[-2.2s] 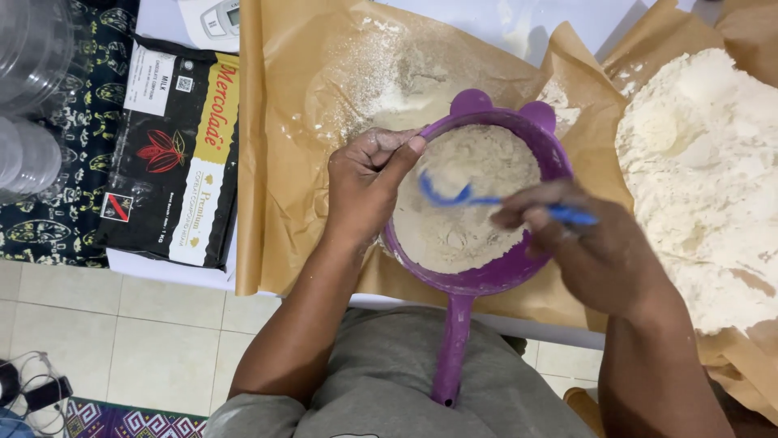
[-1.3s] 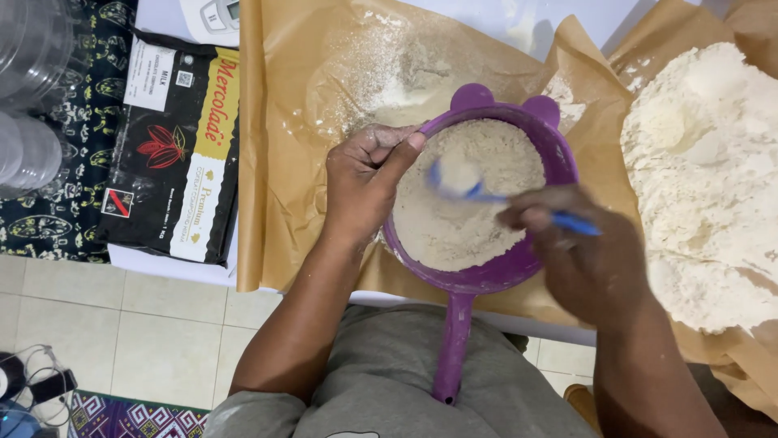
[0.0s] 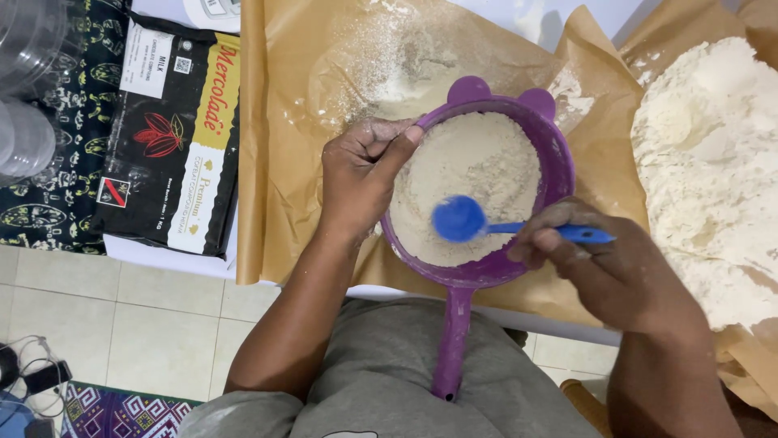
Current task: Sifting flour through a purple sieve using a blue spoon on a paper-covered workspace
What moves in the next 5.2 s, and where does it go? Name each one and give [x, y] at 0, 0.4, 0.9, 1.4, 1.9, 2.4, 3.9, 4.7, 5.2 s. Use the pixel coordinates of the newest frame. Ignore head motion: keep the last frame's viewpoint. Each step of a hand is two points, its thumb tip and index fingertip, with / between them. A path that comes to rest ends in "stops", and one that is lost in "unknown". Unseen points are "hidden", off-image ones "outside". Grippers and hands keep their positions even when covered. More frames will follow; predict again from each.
blue plastic spoon: [508, 227] [564, 170] [517, 226] [518, 236] [527, 212] [525, 228] [518, 191] [557, 212] [540, 205]
left hand: [418, 132]/[417, 129] [426, 133]/[424, 131] [425, 133]/[425, 133] [425, 135]/[425, 130] [426, 134]/[427, 138] [422, 133]/[422, 132] [432, 133]/[434, 130] [415, 132]/[418, 128] [411, 134]/[414, 132]
right hand: [540, 232]/[522, 247] [608, 191]/[585, 192] [568, 215]/[540, 224] [569, 238]/[542, 241] [571, 227]/[542, 230] [562, 219]/[535, 228] [539, 178]/[525, 210] [592, 230]/[569, 231] [566, 224]/[542, 212]

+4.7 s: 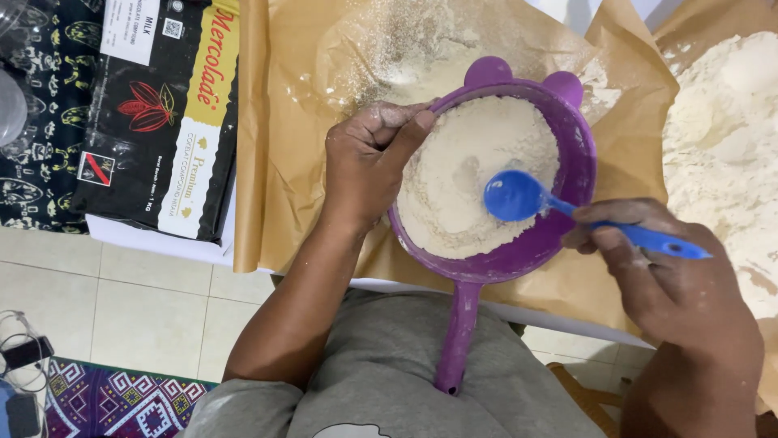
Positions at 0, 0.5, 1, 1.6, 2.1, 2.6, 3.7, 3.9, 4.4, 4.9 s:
blue plastic spoon: [571, 211] [555, 202] [531, 209] [556, 177] [564, 202] [535, 236] [536, 239] [514, 240] [492, 243] [582, 224]
left hand: [428, 119]/[430, 113] [423, 120]/[425, 117] [422, 119]/[425, 120] [429, 119]/[431, 115] [423, 119]/[426, 113] [416, 120]/[414, 119] [413, 116]/[412, 124] [424, 115]/[421, 117] [438, 109]/[432, 109] [408, 105]/[412, 105]
right hand: [608, 231]/[582, 230] [581, 224]/[557, 210] [555, 237]/[539, 233] [582, 198]/[566, 194] [590, 223]/[568, 215] [556, 253]/[536, 252] [551, 254]/[545, 255] [530, 264]/[517, 256] [511, 262]/[498, 259] [603, 237]/[586, 236]

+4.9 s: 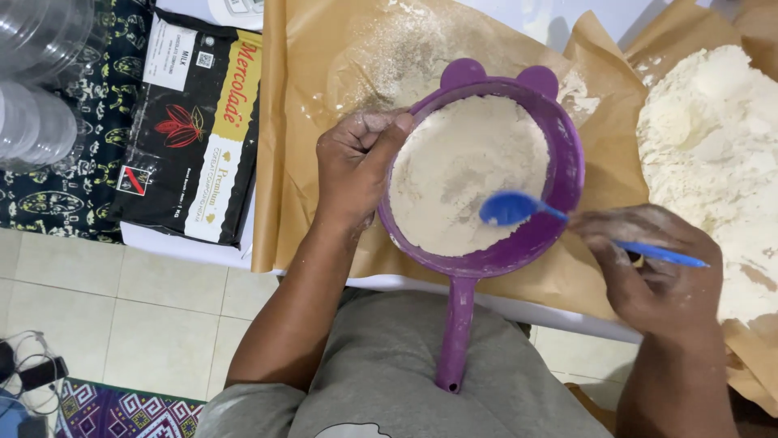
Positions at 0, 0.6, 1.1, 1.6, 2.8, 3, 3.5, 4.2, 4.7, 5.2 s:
blue plastic spoon: [571, 220] [576, 209] [583, 215] [580, 211] [540, 237] [524, 231] [576, 212] [581, 201] [585, 187] [568, 205]
right hand: [592, 231]/[576, 232] [598, 219]/[586, 215] [610, 229]/[597, 228] [604, 222]/[590, 223] [563, 253]/[538, 251] [544, 248]/[523, 245] [596, 232]/[576, 231] [597, 223]/[589, 217] [596, 207]/[591, 204] [576, 216]/[571, 212]

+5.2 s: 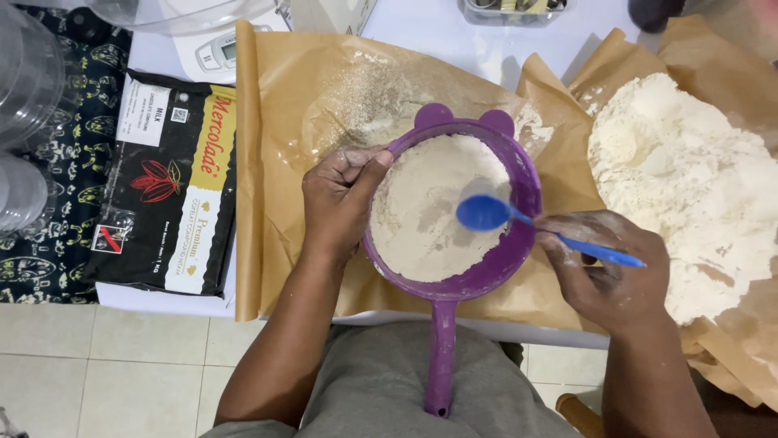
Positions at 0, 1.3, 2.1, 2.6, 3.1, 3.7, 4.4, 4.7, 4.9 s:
purple plastic sieve: [451, 209] [484, 189] [483, 181] [484, 187] [485, 189] [549, 132] [459, 135] [424, 154] [403, 157]
blue plastic spoon: [536, 225] [509, 236] [525, 226] [517, 230] [519, 234] [543, 198] [450, 214] [432, 227] [418, 223]
left hand: [387, 157]/[389, 151] [414, 116]/[411, 119] [557, 265]/[574, 203] unknown
right hand: [545, 235]/[540, 232] [544, 208]/[542, 199] [551, 206]/[543, 220] [552, 206]/[537, 232] [555, 207]/[539, 229] [584, 189]/[550, 181] [471, 211]/[441, 233] [450, 228]/[464, 236] [446, 267]/[497, 199]

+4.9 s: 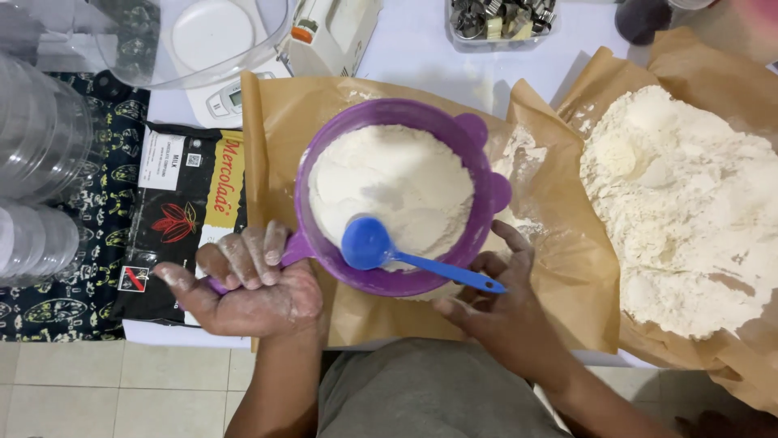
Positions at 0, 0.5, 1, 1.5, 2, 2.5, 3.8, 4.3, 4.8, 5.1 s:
purple plastic sieve: [395, 197] [318, 199] [306, 200] [298, 201] [280, 185] [279, 191] [268, 188] [297, 154] [331, 166] [306, 171]
blue plastic spoon: [413, 260] [351, 259] [341, 257] [335, 260] [323, 249] [322, 257] [313, 267] [336, 237] [361, 249] [341, 250]
brown paper sheet with sifted flour: [428, 220] [428, 220] [429, 222] [428, 222] [434, 224] [436, 222] [430, 223] [432, 229] [434, 241] [435, 231]
left hand: [161, 273]/[233, 291] [82, 304]/[158, 313] [70, 304]/[148, 313] [61, 307]/[141, 316] [44, 312]/[122, 319] [24, 324]/[106, 327] outside/[47, 325] outside/[66, 292] [25, 250]/[116, 276] outside/[88, 291]
right hand: [444, 300]/[493, 228] [553, 114]/[574, 104] [554, 152]/[550, 164] [565, 123]/[575, 130] [446, 349]/[445, 330] [457, 311]/[458, 305] [465, 334]/[461, 322] [448, 134]/[464, 102] [466, 161]/[471, 161] [471, 148]/[477, 113]

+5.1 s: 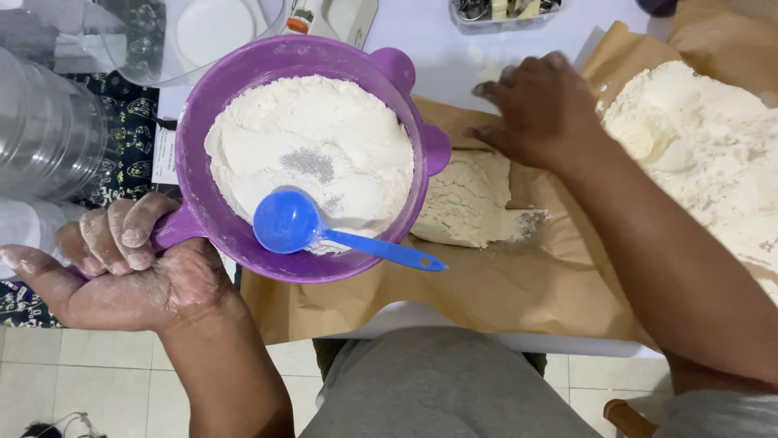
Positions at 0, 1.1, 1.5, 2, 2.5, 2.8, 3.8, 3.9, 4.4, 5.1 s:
purple plastic sieve: [303, 159] [352, 147] [417, 168] [434, 189] [440, 186] [456, 186] [467, 117] [457, 106] [472, 124] [449, 110]
blue plastic spoon: [339, 237] [376, 220] [434, 235] [484, 200] [422, 229] [496, 151] [443, 143] [450, 172] [452, 166] [473, 176]
left hand: [16, 256]/[98, 278] [83, 212]/[158, 241] [178, 212]/[251, 242] [212, 223]/[278, 252] [222, 214]/[284, 244] [229, 183]/[285, 222] [201, 86]/[279, 139] [188, 84]/[268, 136] [229, 118]/[291, 158] [210, 121]/[271, 156]
right hand: [474, 132]/[481, 95] [622, 138]/[649, 94] [491, 272]/[488, 224] [522, 226]/[503, 198] [471, 280]/[436, 260] [537, 196]/[515, 178] [485, 195]/[462, 166] [493, 217]/[467, 189] [492, 209]/[479, 204] [506, 212]/[496, 208]

